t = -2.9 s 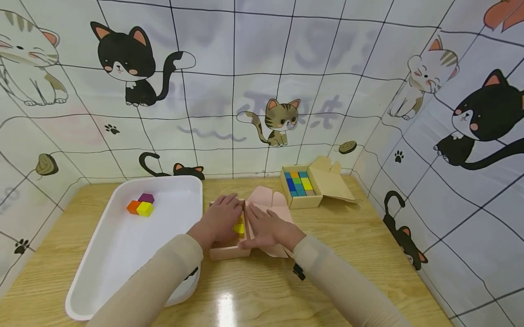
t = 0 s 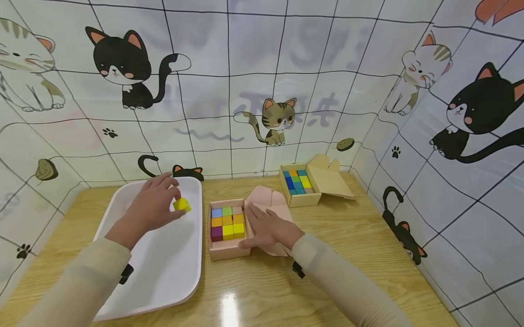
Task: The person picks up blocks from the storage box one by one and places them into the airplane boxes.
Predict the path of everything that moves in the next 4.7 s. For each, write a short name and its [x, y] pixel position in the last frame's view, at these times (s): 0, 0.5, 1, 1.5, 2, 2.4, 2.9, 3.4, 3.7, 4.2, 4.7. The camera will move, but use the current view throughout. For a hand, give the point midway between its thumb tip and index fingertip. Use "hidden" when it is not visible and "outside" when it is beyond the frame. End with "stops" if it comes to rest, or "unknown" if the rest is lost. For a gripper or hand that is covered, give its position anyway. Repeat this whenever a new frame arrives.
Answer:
yellow block: [182, 205] [215, 224] [217, 238] stops
purple block: [147, 202] [147, 202] [147, 202] [147, 202] [147, 202] [147, 202] [147, 202] [147, 202] [149, 201] [158, 204] [174, 204]
left hand: [183, 209] [219, 228] [220, 242] [220, 242] [216, 228] [168, 210] [143, 212] [145, 209] [148, 207] [159, 206] [176, 208]

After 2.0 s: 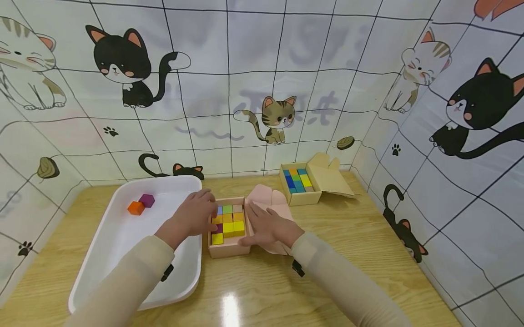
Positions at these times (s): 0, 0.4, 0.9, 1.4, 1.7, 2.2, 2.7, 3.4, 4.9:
purple block: [147, 200] [147, 200] [147, 200] [147, 200] [149, 199] [159, 202] [174, 201] [219, 220] [229, 238]
left hand: [216, 226] [168, 208] [144, 210] [145, 207] [148, 205] [159, 205] [176, 206] [223, 224] [228, 236]

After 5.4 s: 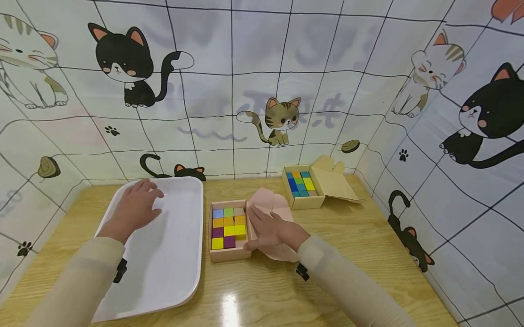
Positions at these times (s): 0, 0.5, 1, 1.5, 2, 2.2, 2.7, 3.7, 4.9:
orange block: [139, 209] [142, 209] [142, 211] [168, 204] [222, 217] [234, 227] [240, 236] [241, 240] [239, 246]
left hand: [165, 205] [138, 208] [137, 211] [168, 209] [224, 221] [236, 230] [242, 241] [241, 241] [209, 267]

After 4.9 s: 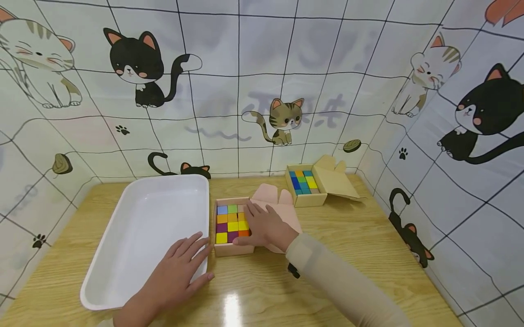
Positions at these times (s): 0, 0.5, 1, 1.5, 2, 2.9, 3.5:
pink cardboard box: [251, 223] [254, 232] [257, 235] [257, 235] [270, 234] [324, 230] [333, 227]
left hand: [216, 260] [213, 254] [210, 250] stops
right hand: [242, 223] [245, 233] [225, 244] [218, 246] [232, 243] [291, 235] [305, 234]

